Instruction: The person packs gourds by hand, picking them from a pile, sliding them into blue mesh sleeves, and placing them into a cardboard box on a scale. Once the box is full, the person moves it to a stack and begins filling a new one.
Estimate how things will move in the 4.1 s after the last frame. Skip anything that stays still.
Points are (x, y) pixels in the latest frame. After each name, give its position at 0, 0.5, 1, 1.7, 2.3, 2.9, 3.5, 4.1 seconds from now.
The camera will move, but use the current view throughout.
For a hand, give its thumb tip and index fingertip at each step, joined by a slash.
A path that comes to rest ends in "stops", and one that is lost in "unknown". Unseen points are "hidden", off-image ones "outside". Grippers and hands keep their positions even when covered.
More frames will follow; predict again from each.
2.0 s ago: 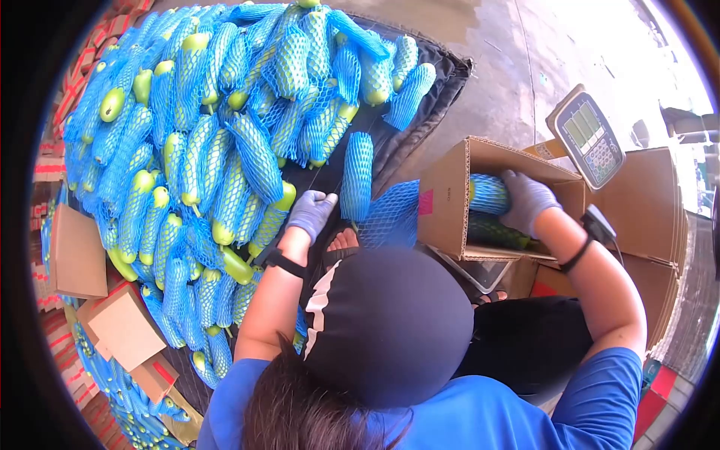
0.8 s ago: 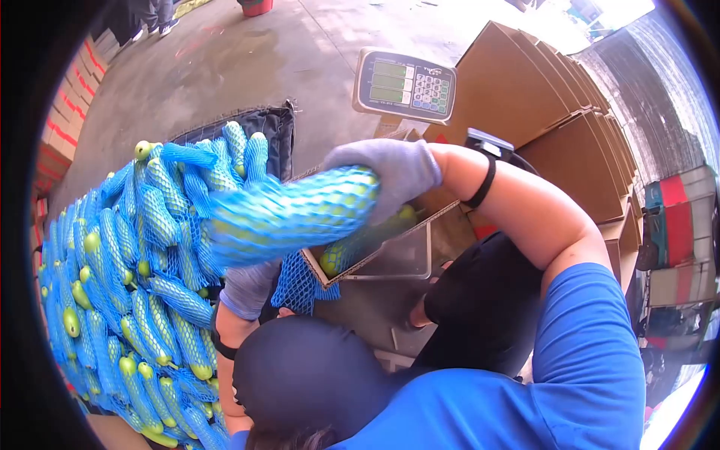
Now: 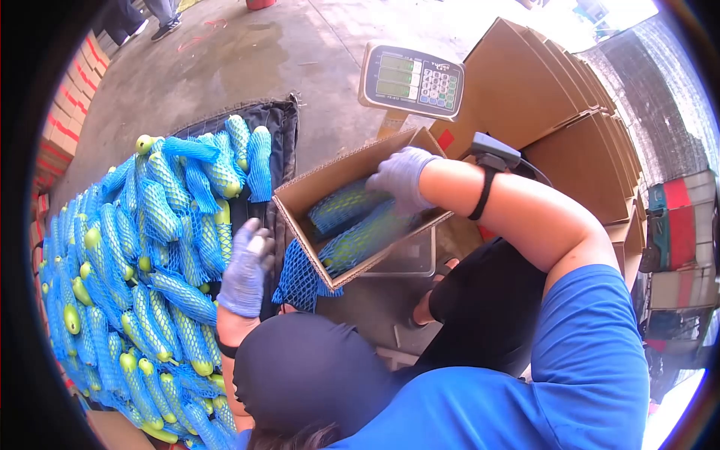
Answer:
green gourd in blue mesh: (366, 236) (361, 229) (361, 227) (358, 226) (347, 182) (196, 277) (212, 282) (225, 286)
large green gourd in blue mesh: (140, 390) (140, 390) (140, 390) (140, 390) (137, 390) (166, 401) (144, 258) (350, 229)
left hand: (252, 240)/(254, 224) (177, 270)/(172, 257) (208, 332)/(195, 331) (153, 405)/(132, 404) (159, 408)/(137, 408) (173, 427)/(168, 380) (168, 352)/(145, 281) (306, 241)/(320, 245)
right hand: (399, 214)/(379, 188) (400, 207)/(380, 188) (388, 237)/(356, 209) (380, 242)/(357, 209) (400, 202)/(371, 164) (214, 301)/(211, 283) (148, 292)/(139, 230) (385, 238)/(354, 207)

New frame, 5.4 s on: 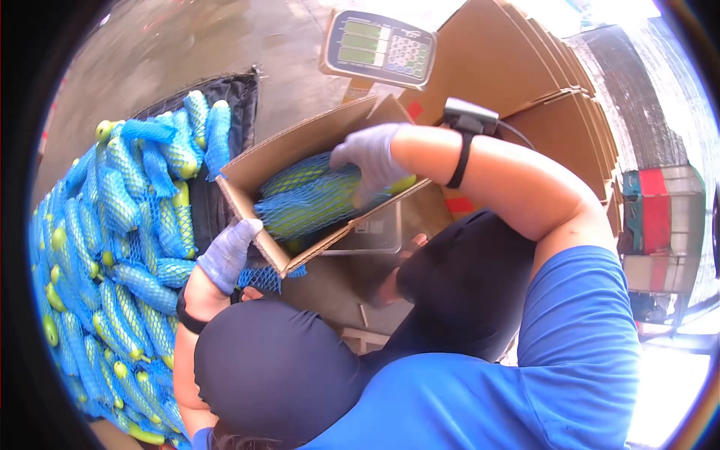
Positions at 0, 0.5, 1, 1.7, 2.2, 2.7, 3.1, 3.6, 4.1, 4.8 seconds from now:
open cardboard box: (321, 186) (357, 159) stops
large green gourd in blue mesh: (326, 202) (319, 161) hidden outside outside outside outside hidden hidden hidden
left hand: (256, 223)/(270, 220) (246, 257)/(251, 252) outside outside outside outside (370, 448)/outside (223, 425)/(208, 430) (142, 354)/(137, 352) (182, 159)/(175, 177)
right hand: (360, 200)/(342, 165) (372, 181)/(353, 116) outside/(118, 408) (256, 237)/(207, 192) (268, 260)/(231, 220) (296, 229)/(270, 208) (318, 254)/(291, 225) (351, 209)/(315, 180) (370, 162)/(329, 127) (363, 155)/(329, 117)

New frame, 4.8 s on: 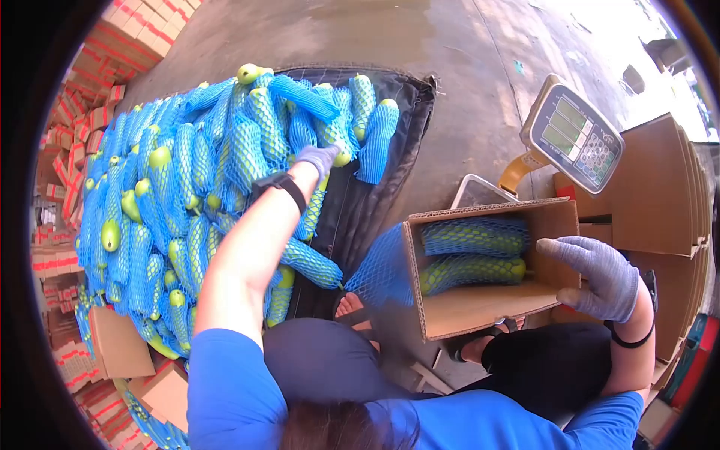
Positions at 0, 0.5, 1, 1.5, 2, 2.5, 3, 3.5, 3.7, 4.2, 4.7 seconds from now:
open cardboard box: (489, 268) (489, 268) (489, 268) (489, 268) (481, 252) stops
green gourd in blue mesh: (475, 237) (475, 237) (475, 237) (475, 237) (475, 237) (469, 236) (465, 236) (481, 233) (498, 235) (586, 254) (581, 258)
green gourd in blue mesh: (335, 133) (333, 118) (610, 256) (462, 288) (460, 281) (486, 284) stops
left hand: (336, 145)/(321, 157) (326, 129)/(345, 134) (526, 320)/(544, 262) (385, 189)/(385, 176) (407, 216)/(402, 194) (380, 213)/(379, 192) (397, 217)/(384, 199) (323, 219)/(326, 214) (277, 254)/(273, 247) (250, 315)/(220, 308) (239, 314)/(242, 308)
right hand: (558, 298)/(547, 242) (557, 287)/(543, 239) (615, 299)/(602, 213) (498, 301)/(485, 272) (489, 299)/(484, 262) (516, 252)/(529, 237) (484, 261)/(480, 221) (498, 258)/(500, 224) (530, 259)/(538, 225) (597, 363)/(571, 274) (599, 343)/(560, 292)

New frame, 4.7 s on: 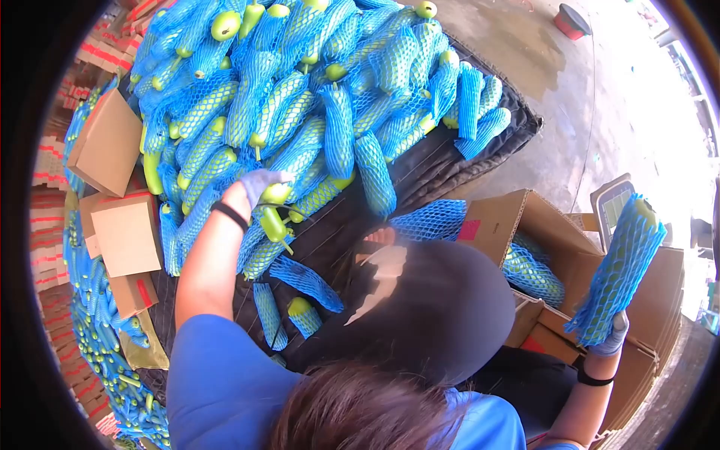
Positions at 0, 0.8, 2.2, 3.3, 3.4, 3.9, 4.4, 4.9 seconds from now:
green gourd in blue mesh: (619, 268) (675, 321) (593, 174) (416, 185) (426, 182) (569, 264) (590, 276) (590, 276)
long green gourd in blue mesh: (295, 161) (580, 267) (592, 290) (560, 261) (588, 259) (667, 323) (640, 332) (645, 350)
left hand: (287, 178)/(285, 177) (543, 267)/(564, 231) (623, 125)/(603, 146) (422, 178)/(426, 172) (431, 183)/(438, 169) (555, 280)/(562, 252) (582, 288)/(584, 259) (581, 352)/(627, 305)
right hand: (624, 316)/(600, 284) (671, 343)/(674, 296) (588, 290)/(590, 268) (555, 246)/(564, 220) (605, 247)/(620, 227) unknown

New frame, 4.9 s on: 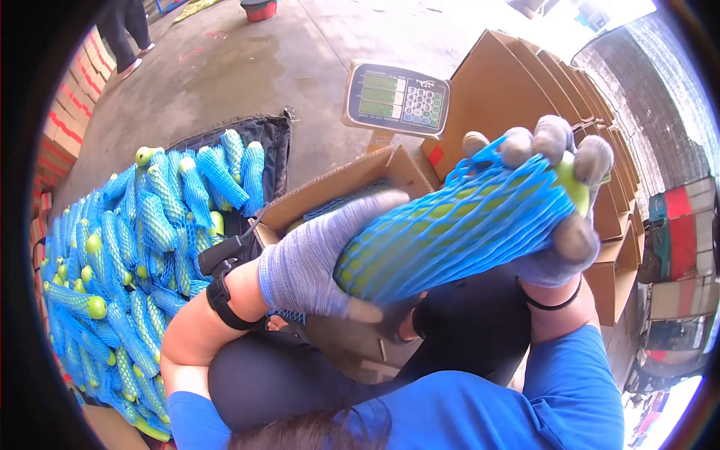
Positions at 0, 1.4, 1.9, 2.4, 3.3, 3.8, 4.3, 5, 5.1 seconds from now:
open cardboard box: (338, 197) (335, 212) (392, 195) (547, 357) (524, 347) (587, 316) (572, 325) hidden hidden
green gourd in blue mesh: (343, 202) hidden (403, 221) (537, 378) (517, 359) (580, 312) hidden hidden hidden
green gourd in blue mesh: hidden (339, 213) (404, 173) (552, 349) (514, 341) (577, 300) hidden hidden hidden
long green gourd in blue mesh: (461, 231) hidden hidden hidden hidden hidden hidden (86, 334) (86, 334)
left hand: (378, 319)/(397, 199) (276, 241)/(266, 264) (209, 174)/(216, 157) (526, 393)/(531, 390) (545, 270)/(537, 265) (161, 195)/(184, 179) (204, 438)/(209, 427) outside unknown
right hand: (578, 250)/(586, 167) (417, 203)/(411, 196) (542, 240)/(531, 228) (609, 381)/(607, 375) (458, 386)/(457, 375) (558, 315)/(555, 310) (490, 346)/(486, 347) (476, 152)/(471, 147) (485, 144)/(478, 138)

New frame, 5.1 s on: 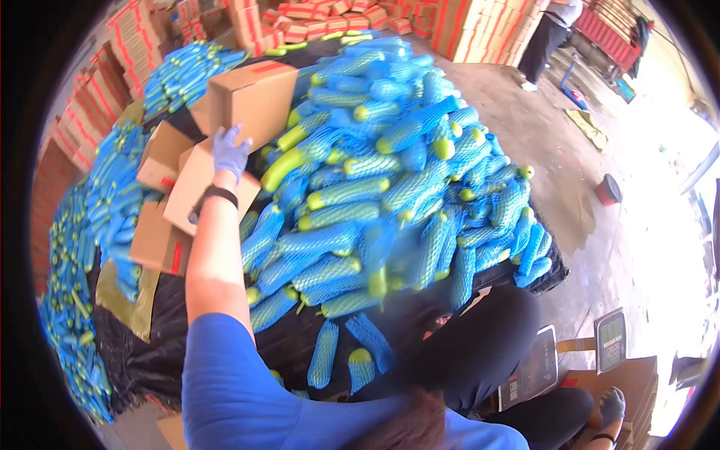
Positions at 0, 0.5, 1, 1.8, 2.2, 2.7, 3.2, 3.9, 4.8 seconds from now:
cardboard box with red tape: (253, 103) (262, 97) (568, 160) (546, 374) (543, 381) (543, 381) (543, 381) (559, 369) (569, 350)
green gourd in blue mesh: hidden hidden hidden (469, 245) (470, 240) (544, 258) (628, 337) (550, 355) hidden
left hand: (246, 140)/(229, 126) (264, 87)/(254, 94) (591, 261)/(584, 248) (492, 268)/(485, 270) (459, 254)/(444, 231) (519, 263)/(514, 250) (596, 351)/(610, 323) (555, 339)/(552, 338) (452, 240)/(438, 242)
right hand: (615, 389)/(615, 386) (623, 389)/(623, 385) (629, 310)/(621, 289) (575, 406)/(571, 403) (608, 390)/(613, 384) (608, 351)/(612, 340) (609, 352)/(618, 339) (547, 365)/(552, 360) (586, 353)/(587, 342)

